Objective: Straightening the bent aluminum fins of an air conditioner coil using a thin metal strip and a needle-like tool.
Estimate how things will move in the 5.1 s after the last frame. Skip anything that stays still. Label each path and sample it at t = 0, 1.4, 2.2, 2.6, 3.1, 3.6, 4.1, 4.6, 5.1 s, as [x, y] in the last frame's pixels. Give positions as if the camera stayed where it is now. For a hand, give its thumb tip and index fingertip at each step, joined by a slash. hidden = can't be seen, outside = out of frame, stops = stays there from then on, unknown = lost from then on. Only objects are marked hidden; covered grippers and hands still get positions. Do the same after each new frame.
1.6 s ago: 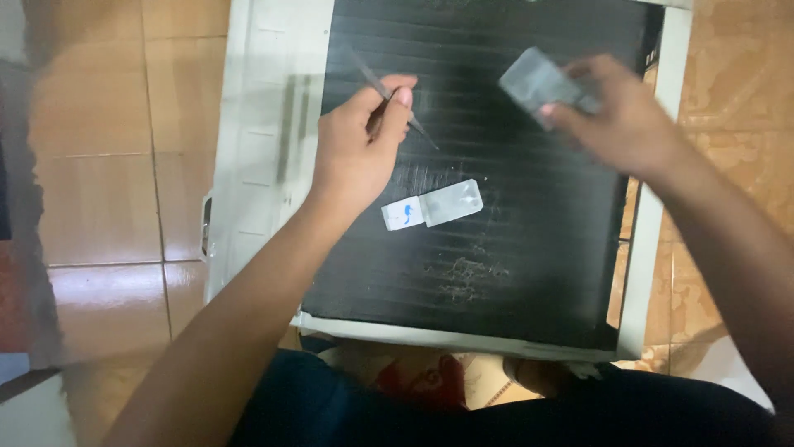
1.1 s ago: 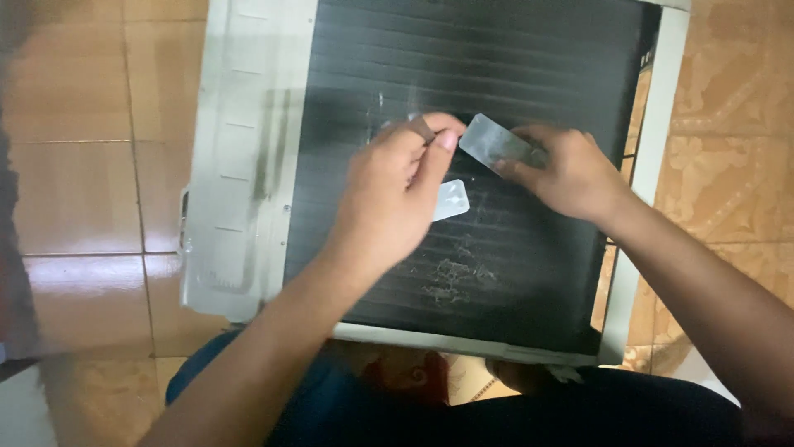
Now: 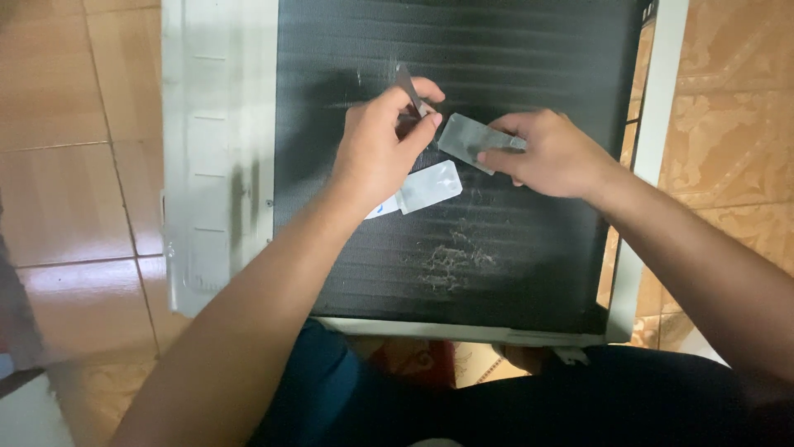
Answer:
thin metal tweezers: [418, 102] [419, 107] [417, 112] [432, 115] [428, 122] [413, 130] [390, 136] [430, 105] [430, 99]
gray rounded metal strip: [480, 143] [482, 141] [482, 142] [481, 142] [485, 144] [485, 138] [498, 135] [493, 123] [488, 124]
left hand: [435, 122]/[439, 100] [437, 121]/[436, 113] [435, 127]/[441, 122] [447, 133]/[454, 124] [439, 133]/[448, 123] [433, 139]/[439, 134] [414, 139]/[421, 137] [446, 124]/[452, 115] [443, 115]/[451, 96]
right hand: [487, 162]/[487, 147] [488, 162]/[488, 146] [487, 161]/[486, 145] [487, 160]/[485, 146] [488, 160]/[494, 135] [489, 155]/[494, 131] [506, 153]/[504, 125] [493, 139]/[501, 114] [485, 144]/[494, 115]

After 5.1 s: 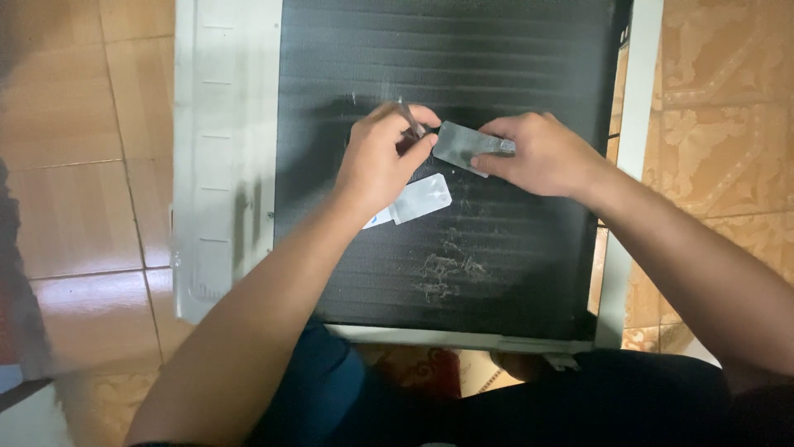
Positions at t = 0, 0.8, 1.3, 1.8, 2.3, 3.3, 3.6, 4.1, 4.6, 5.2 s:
left hand: [428, 140]/[436, 122] [432, 137]/[440, 123] [431, 136]/[439, 121] [430, 140]/[440, 124] [419, 134]/[434, 118] [426, 136]/[433, 128] [427, 138]/[436, 131] [424, 137]/[431, 134] [429, 142]/[439, 135] [431, 147]/[442, 139]

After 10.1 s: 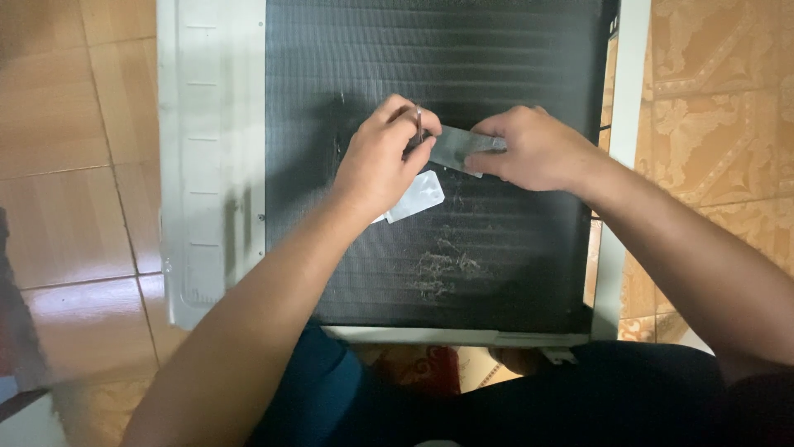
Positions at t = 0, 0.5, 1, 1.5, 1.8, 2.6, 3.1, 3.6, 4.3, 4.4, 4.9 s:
thin metal tweezers: [419, 128] [415, 126] [413, 122] [421, 130] [418, 128] [413, 124] [412, 121] [415, 124] [415, 126] [415, 127] [398, 113]
left hand: [429, 139]/[434, 135] [421, 140]/[433, 135] [418, 133]/[430, 132] [427, 145]/[434, 138] [427, 142]/[434, 135] [420, 137]/[429, 132] [422, 135]/[427, 129] [425, 140]/[431, 133] [425, 140]/[433, 133] [425, 138]/[433, 133] [415, 126]/[420, 124]

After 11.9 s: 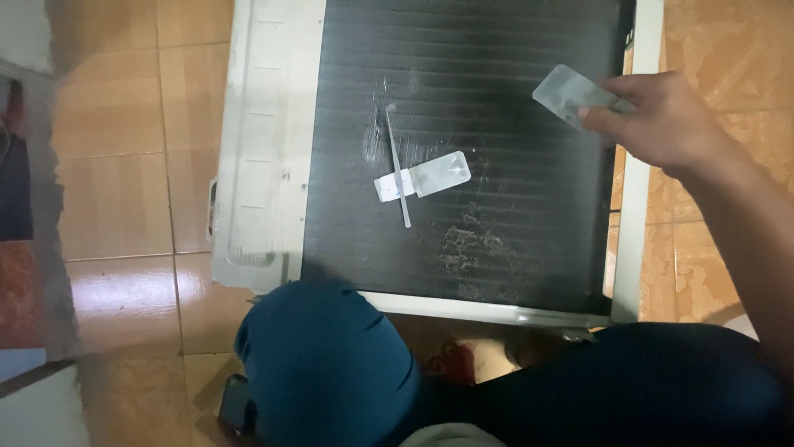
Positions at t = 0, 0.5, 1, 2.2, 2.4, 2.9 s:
gray rounded metal strip: [581, 101] [571, 106] [557, 112] [548, 112] stops
black smartphone: hidden [166, 390] [117, 346] [140, 252] [135, 250] [132, 248]
right hand: [589, 118]/[602, 91] [579, 126]/[598, 96] [567, 126]/[577, 107] [556, 128]/[568, 105] stops

